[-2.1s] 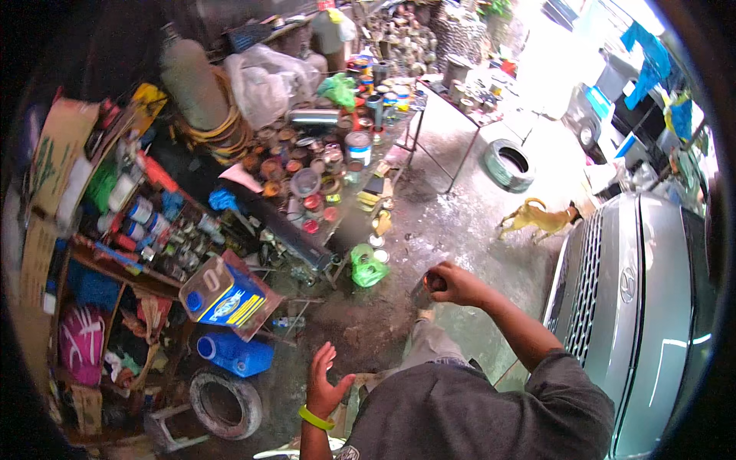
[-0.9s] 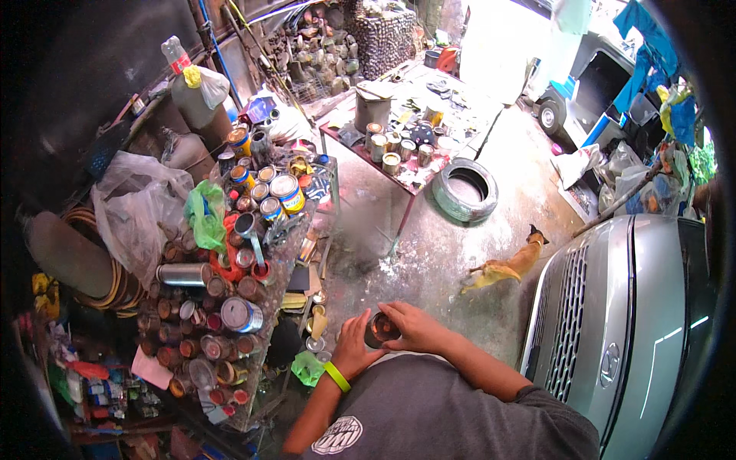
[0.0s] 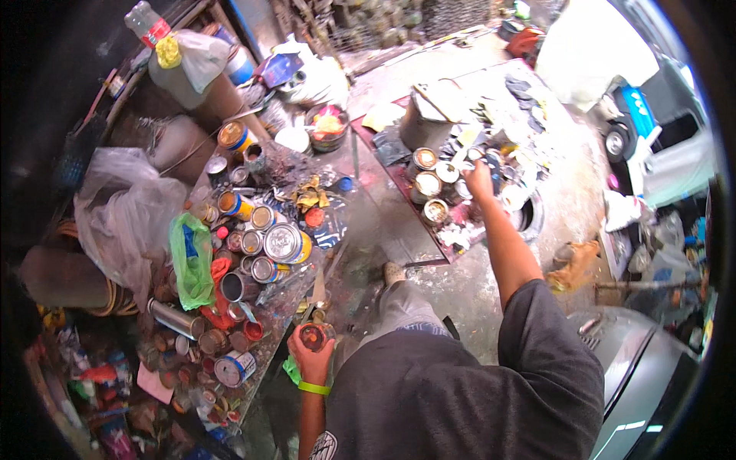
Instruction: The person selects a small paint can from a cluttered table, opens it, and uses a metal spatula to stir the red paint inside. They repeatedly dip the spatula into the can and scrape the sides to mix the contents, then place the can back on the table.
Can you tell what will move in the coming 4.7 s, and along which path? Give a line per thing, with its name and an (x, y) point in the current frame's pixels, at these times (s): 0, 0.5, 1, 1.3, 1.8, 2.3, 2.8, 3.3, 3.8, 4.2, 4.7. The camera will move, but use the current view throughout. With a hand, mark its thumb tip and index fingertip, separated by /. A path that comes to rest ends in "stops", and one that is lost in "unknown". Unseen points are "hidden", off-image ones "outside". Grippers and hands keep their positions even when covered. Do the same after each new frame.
small can of orange paint: (313, 338) (300, 322) (306, 309) (351, 319) (360, 325) (280, 312) (282, 313) (281, 315) (282, 314) (280, 311) (289, 318)
round can lid with yellow-orange underside: (312, 337) (295, 322) hidden hidden hidden (278, 310) (281, 312) (281, 313) (282, 312) (279, 310) (288, 316)
large long-bladed knife: hidden hidden (503, 149) (517, 193) (425, 263) (345, 323) (333, 323) (332, 326) (328, 317) (339, 312) (488, 198)
left hand: (330, 343)/(300, 326) (324, 321)/(286, 315) (279, 319)/(283, 300) (308, 324)/(315, 312) (325, 338)/(320, 323) (298, 303)/(262, 308) (297, 311)/(266, 310) (295, 311)/(271, 308) (295, 313)/(271, 309) (296, 308)/(263, 308) (303, 313)/(275, 318)
right hand: (464, 171)/(475, 161) (459, 152)/(466, 148) (506, 169)/(503, 159) (516, 211)/(514, 208) (437, 281)/(436, 277) (349, 322)/(350, 326) (336, 322)/(337, 327) (333, 327)/(333, 329) (338, 320)/(340, 320) (356, 321)/(362, 324) (485, 206)/(487, 193)

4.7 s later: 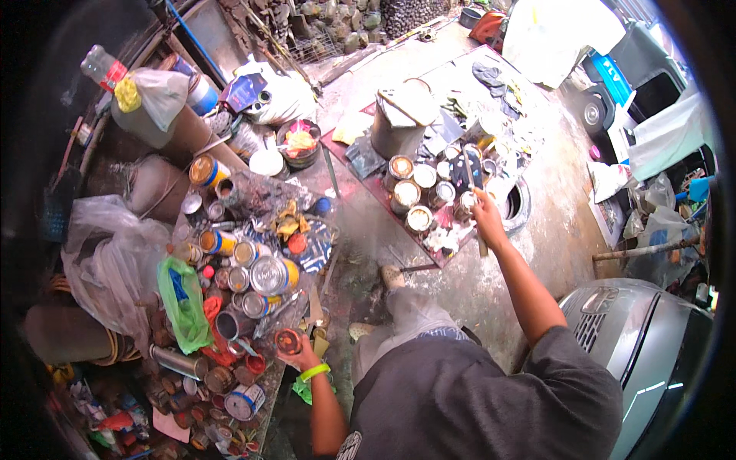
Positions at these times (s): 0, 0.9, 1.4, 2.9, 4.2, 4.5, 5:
small can of orange paint: (289, 342) (372, 280) (374, 294) (384, 300) (347, 331) (351, 366) (320, 387)
round can lid with yellow-orange underside: (287, 340) (375, 266) (368, 267) (377, 265) (330, 213) (315, 220) (313, 220)
left hand: (302, 335)/(275, 343) (396, 293)/(363, 259) (390, 306)/(359, 272) (400, 309)/(368, 283) (372, 330)/(325, 324) (374, 357)/(331, 366) (335, 375)/(302, 397)
right hand: (473, 207)/(473, 193) (393, 287)/(379, 269) (380, 275)/(380, 278) (385, 247)/(383, 251) (341, 203)/(340, 207) (326, 210)/(327, 215) (341, 259)/(339, 260)

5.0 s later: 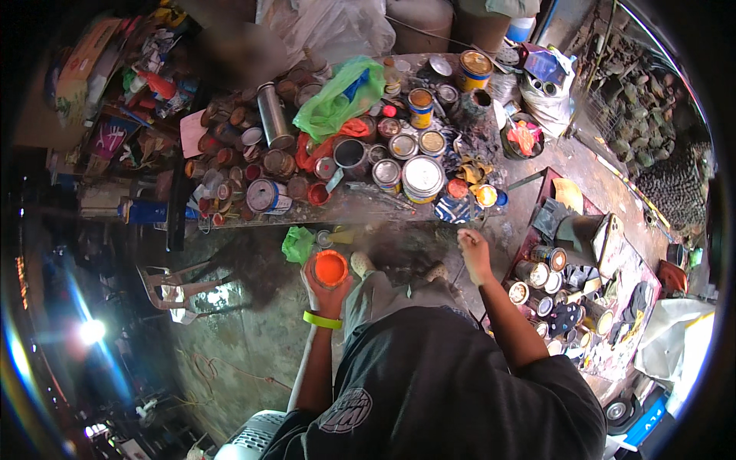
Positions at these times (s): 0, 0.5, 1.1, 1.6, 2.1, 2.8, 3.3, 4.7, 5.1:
small can of orange paint: (330, 269) (292, 240) (285, 201) (291, 197) (295, 197) (297, 193) stops
narrow metal spatula: (333, 181) (337, 180) (317, 189) (328, 190) (332, 193) (342, 194) stops
left hand: (348, 278)/(312, 257) (307, 249)/(277, 224) (291, 213)/(277, 184) (294, 211)/(283, 180) (300, 210)/(288, 180) (295, 210)/(294, 178) (295, 204)/(297, 175) stops
right hand: (460, 236)/(457, 234) (338, 185)/(342, 191) (324, 194)/(329, 187) (340, 194)/(345, 197) (354, 194)/(355, 205) (340, 200)/(345, 197) stops

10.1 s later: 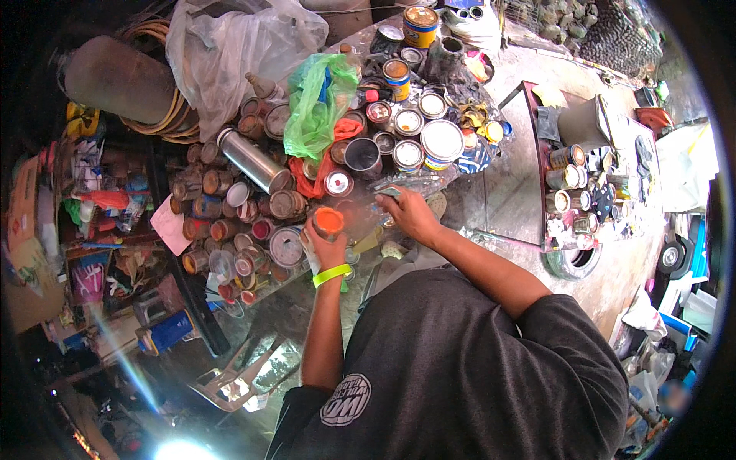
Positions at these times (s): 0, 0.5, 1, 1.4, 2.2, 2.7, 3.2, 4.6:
small can of orange paint: (328, 222) (337, 229) (342, 246) (214, 265) (239, 198) (236, 169) (240, 172) (230, 177)
narrow metal spatula: (386, 193) (379, 198) (370, 197) (375, 195) (374, 197) (372, 203) (372, 203) (346, 215)
left hand: (340, 232)/(310, 215) (340, 239)/(332, 229) (348, 268)/(330, 240) (227, 271)/(201, 263) (249, 208)/(224, 193) (250, 172)/(220, 170) (253, 177)/(220, 171) (369, 206)/(344, 220)
right hand: (379, 201)/(383, 198) (383, 196)/(386, 195) (390, 185)/(392, 198) (385, 190)/(391, 198) (383, 196)/(384, 198) (380, 202)/(381, 201) (380, 202)/(381, 203) (351, 217)/(348, 212)

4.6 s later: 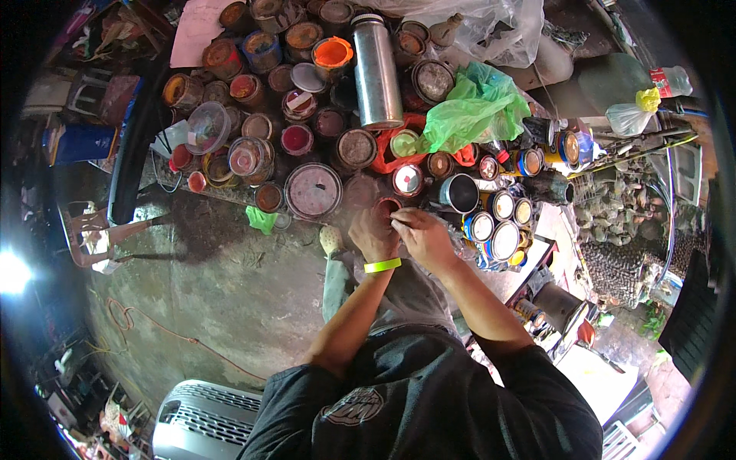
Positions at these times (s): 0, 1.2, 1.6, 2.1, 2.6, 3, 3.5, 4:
narrow metal spatula: (394, 219) (461, 439) outside outside outside outside (522, 457) (545, 436)
small can of red paint: (386, 213) (454, 420) outside outside outside outside (525, 452) (548, 433)
left hand: (400, 218)/(367, 206) (426, 406)/(462, 400) outside outside outside outside (515, 448)/(525, 445) (538, 431)/(547, 426)
right hand: (399, 226)/(398, 218) (451, 442)/(464, 440) outside outside outside outside outside/(522, 459) (546, 439)/(546, 437)

